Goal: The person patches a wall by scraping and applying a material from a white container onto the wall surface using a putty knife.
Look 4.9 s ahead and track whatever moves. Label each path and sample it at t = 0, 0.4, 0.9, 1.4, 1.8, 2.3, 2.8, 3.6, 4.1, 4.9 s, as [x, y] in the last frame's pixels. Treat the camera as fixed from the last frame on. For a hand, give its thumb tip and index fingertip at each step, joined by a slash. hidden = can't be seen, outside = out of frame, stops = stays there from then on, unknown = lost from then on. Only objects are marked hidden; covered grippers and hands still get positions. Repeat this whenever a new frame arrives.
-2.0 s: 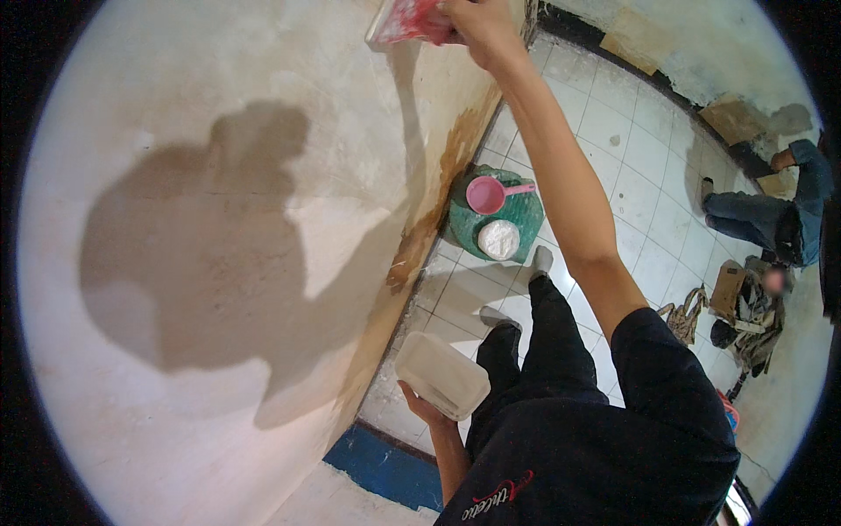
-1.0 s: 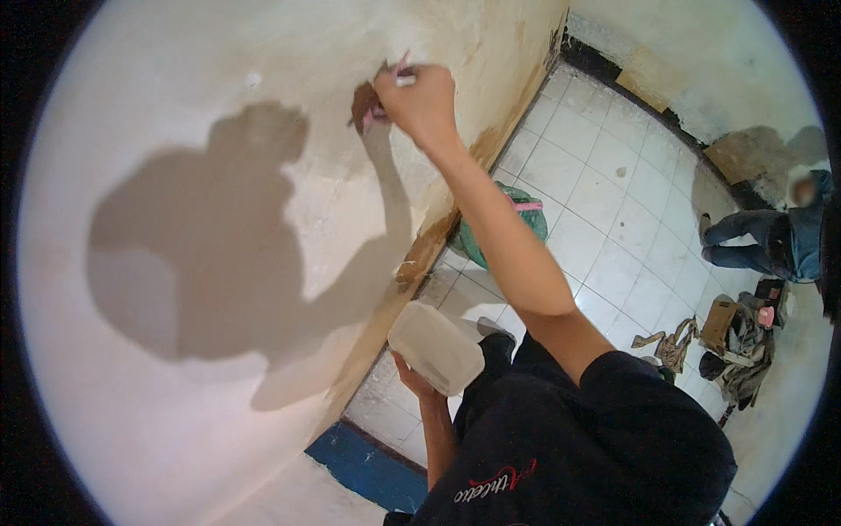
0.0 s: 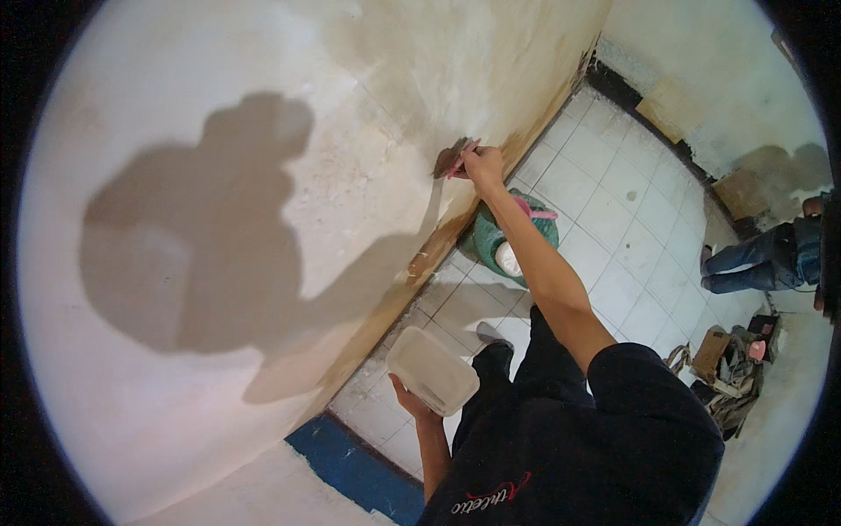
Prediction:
red plastic putty knife: [459, 159] [435, 91] outside [496, 84] [410, 77] [505, 85] [562, 192] [545, 208] [540, 214] [551, 199]
white rectangular plastic container: [432, 371] [437, 342] [436, 331] [427, 343] [420, 347] [427, 335] [505, 256] [534, 216] [532, 214] [513, 210]
left hand: [390, 377]/[406, 354] [390, 347]/[408, 323] [393, 332]/[414, 310] [384, 348]/[401, 323] [376, 354]/[390, 330] [382, 339]/[400, 315] [435, 240]/[468, 213] [466, 198]/[511, 173] [468, 196]/[508, 175] [451, 201]/[486, 175]
right hand: [465, 152]/[460, 161] [451, 65]/[445, 75] outside [527, 84]/[511, 76] [424, 42]/[424, 50] [546, 82]/[528, 78] [598, 171]/[590, 154] [568, 184]/[561, 160] [558, 188]/[548, 171] [570, 194]/[559, 176]

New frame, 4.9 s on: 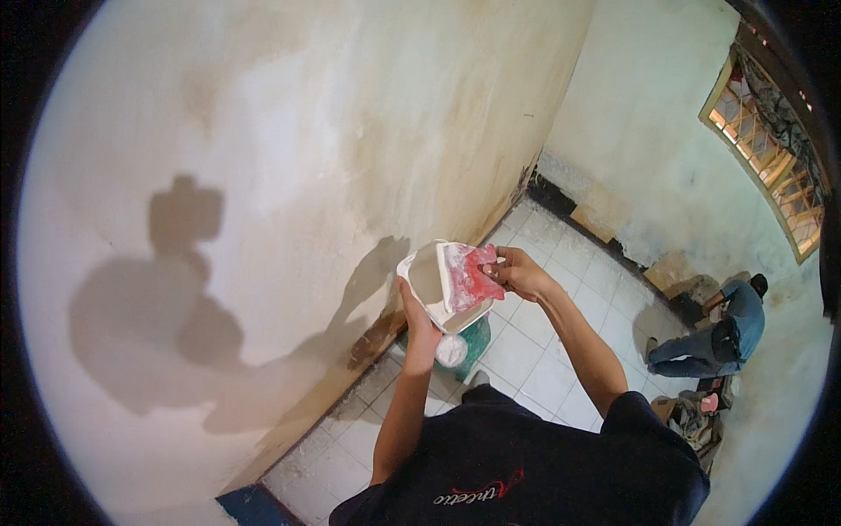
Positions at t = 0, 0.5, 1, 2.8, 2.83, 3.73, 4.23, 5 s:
red plastic putty knife: [472, 275] [470, 259] [426, 186] [452, 125] [457, 148] [463, 163] [422, 114] [439, 206]
white rectangular plastic container: [444, 285] [431, 296] [415, 318] [404, 305] [400, 306] [401, 307] [411, 302] [394, 318]
left hand: [399, 277]/[425, 261] [396, 295]/[412, 278] [383, 315]/[399, 303] [379, 282]/[399, 281] [376, 283]/[396, 281] [380, 283]/[402, 282] [387, 277]/[407, 279] [368, 295]/[389, 294]
right hand: [485, 270]/[478, 259] [487, 253]/[478, 253] [436, 166]/[432, 171] [463, 115]/[464, 126] [463, 133]/[463, 145] [465, 156]/[467, 165] [442, 92]/[444, 104] [446, 193]/[450, 199]

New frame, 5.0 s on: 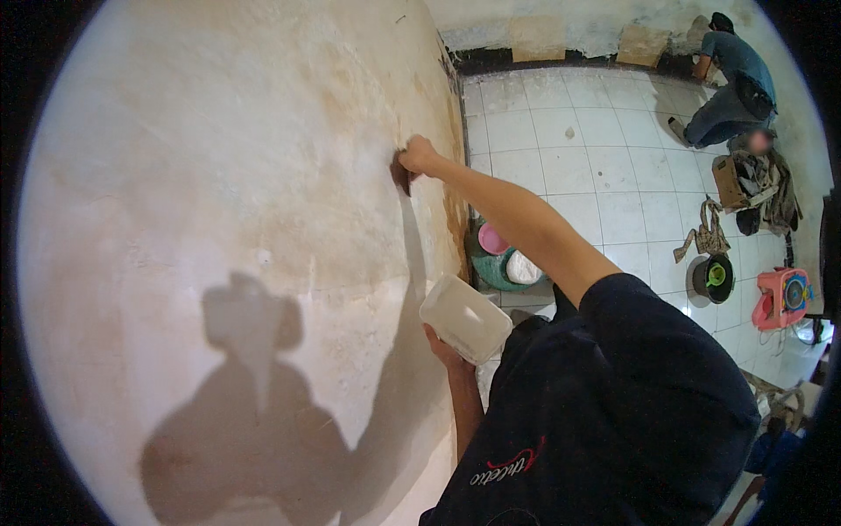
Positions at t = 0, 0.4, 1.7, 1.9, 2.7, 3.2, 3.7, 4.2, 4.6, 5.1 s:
red plastic putty knife: [405, 172] [428, 136] [283, 238] [223, 185] [485, 222] [491, 197] [488, 194] [470, 162] [415, 154] [421, 131]
white rectangular plastic container: [465, 320] [464, 313] [471, 290] [476, 272] [480, 237] [475, 217] [472, 212] [474, 244] [485, 289] [471, 315]
left hand: [425, 323]/[441, 302] [423, 317]/[440, 295] [428, 290]/[448, 269] [430, 274]/[448, 252] [423, 244]/[452, 216] [421, 224]/[447, 201] [428, 229]/[441, 204] [437, 266]/[447, 239] [446, 314]/[457, 287] [430, 335]/[443, 309]
right hand: [399, 155]/[407, 155] [417, 136]/[425, 137] [275, 185]/[308, 191] [227, 120]/[267, 116] [479, 195]/[493, 198] [501, 168]/[499, 170] [503, 177]/[496, 171] [491, 157]/[481, 156] [412, 138]/[411, 145] [424, 116]/[427, 129]

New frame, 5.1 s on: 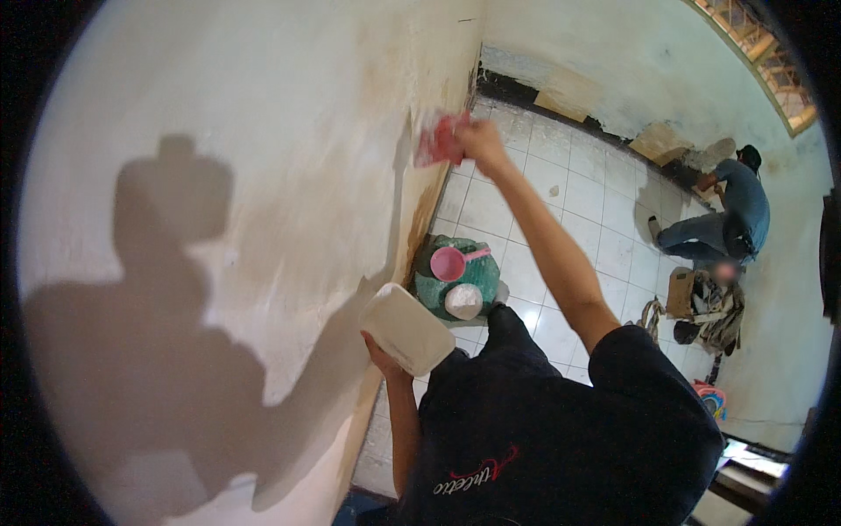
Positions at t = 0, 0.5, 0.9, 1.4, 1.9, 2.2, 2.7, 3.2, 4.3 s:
red plastic putty knife: [442, 137] [402, 127] [446, 118] [378, 78] [414, 194] [371, 161] [443, 126] [410, 58] [464, 16]
white rectangular plastic container: [407, 329] [404, 338] [406, 332] [400, 338] [390, 354] [392, 353] [397, 343] [393, 356] [416, 326]
left hand: [362, 334]/[382, 312] [358, 340]/[376, 319] [362, 329]/[383, 310] [357, 334]/[378, 313] [351, 346]/[371, 325] [349, 352]/[369, 331] [352, 344]/[373, 323] [348, 357]/[367, 337] [370, 331]/[387, 313]
right hand: [452, 125]/[448, 137] [410, 106]/[409, 118] [457, 102]/[454, 123] [392, 47]/[399, 64] [427, 168]/[426, 183] [380, 132]/[390, 146] [450, 104]/[449, 125] [416, 36]/[425, 48] [477, 9]/[472, 21]

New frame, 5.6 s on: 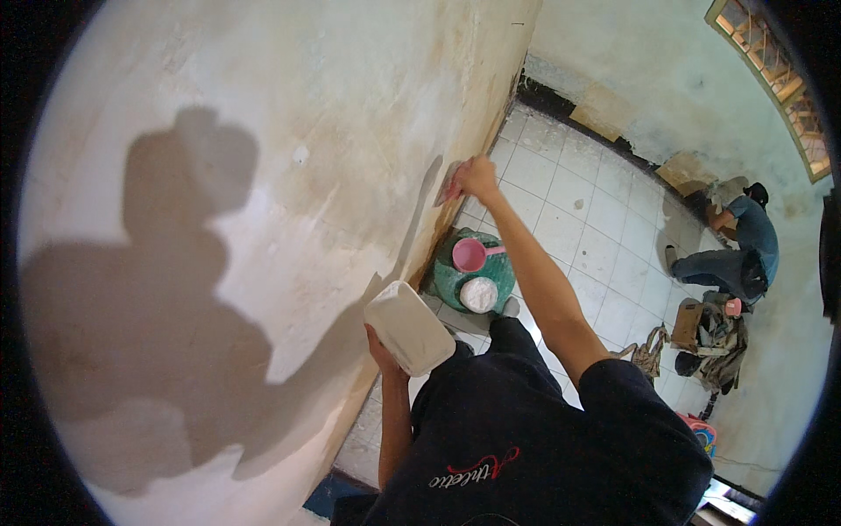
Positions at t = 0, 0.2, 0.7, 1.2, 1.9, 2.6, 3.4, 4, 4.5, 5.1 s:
red plastic putty knife: [451, 183] [428, 173] [392, 37] [414, 192] [479, 198] [413, 261] [437, 256] [441, 201] [400, 215] [424, 218]
white rectangular plastic container: [410, 327] [406, 331] [418, 318] [405, 335] [402, 342] [391, 361] [389, 364] [390, 366] [393, 358] [392, 359]
left hand: [366, 324]/[387, 306] [366, 326]/[387, 308] [374, 311]/[396, 292] [363, 331]/[382, 313] [358, 340]/[377, 323] [348, 355]/[367, 338] [345, 361]/[364, 344] [348, 362]/[367, 344] [350, 355]/[368, 337] [348, 354]/[367, 336]
right hand: [456, 165]/[461, 175] [445, 150]/[449, 160] outside [428, 167]/[440, 169] [492, 194]/[492, 197] [419, 270]/[418, 264] [448, 248]/[444, 253] [466, 202]/[459, 203] [410, 205]/[411, 211] [431, 238]/[429, 227]

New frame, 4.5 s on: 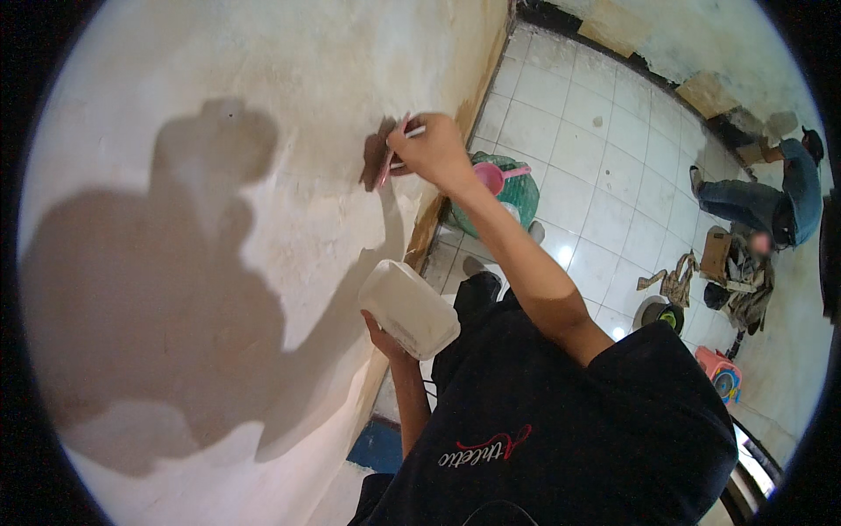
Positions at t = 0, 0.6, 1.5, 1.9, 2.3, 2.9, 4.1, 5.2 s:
red plastic putty knife: [392, 153] [423, 151] [431, 183] [419, 173] [433, 177] [444, 172] [451, 186] [429, 179]
white rectangular plastic container: [409, 309] [407, 311] [405, 330] [409, 332] [415, 328] [417, 318] [417, 321] [414, 324]
left hand: [362, 313]/[381, 290] [360, 313]/[379, 289] [358, 331]/[374, 311] [362, 336]/[379, 316] [368, 329]/[386, 309] [370, 317]/[388, 296] [368, 321]/[386, 303] [367, 324]/[385, 307]
right hand: [400, 140]/[404, 146] [433, 172]/[430, 160] [433, 185]/[432, 182] [433, 180]/[433, 176] [444, 183]/[443, 181] [453, 173]/[456, 172] [452, 184]/[453, 182] [437, 183]/[438, 181]

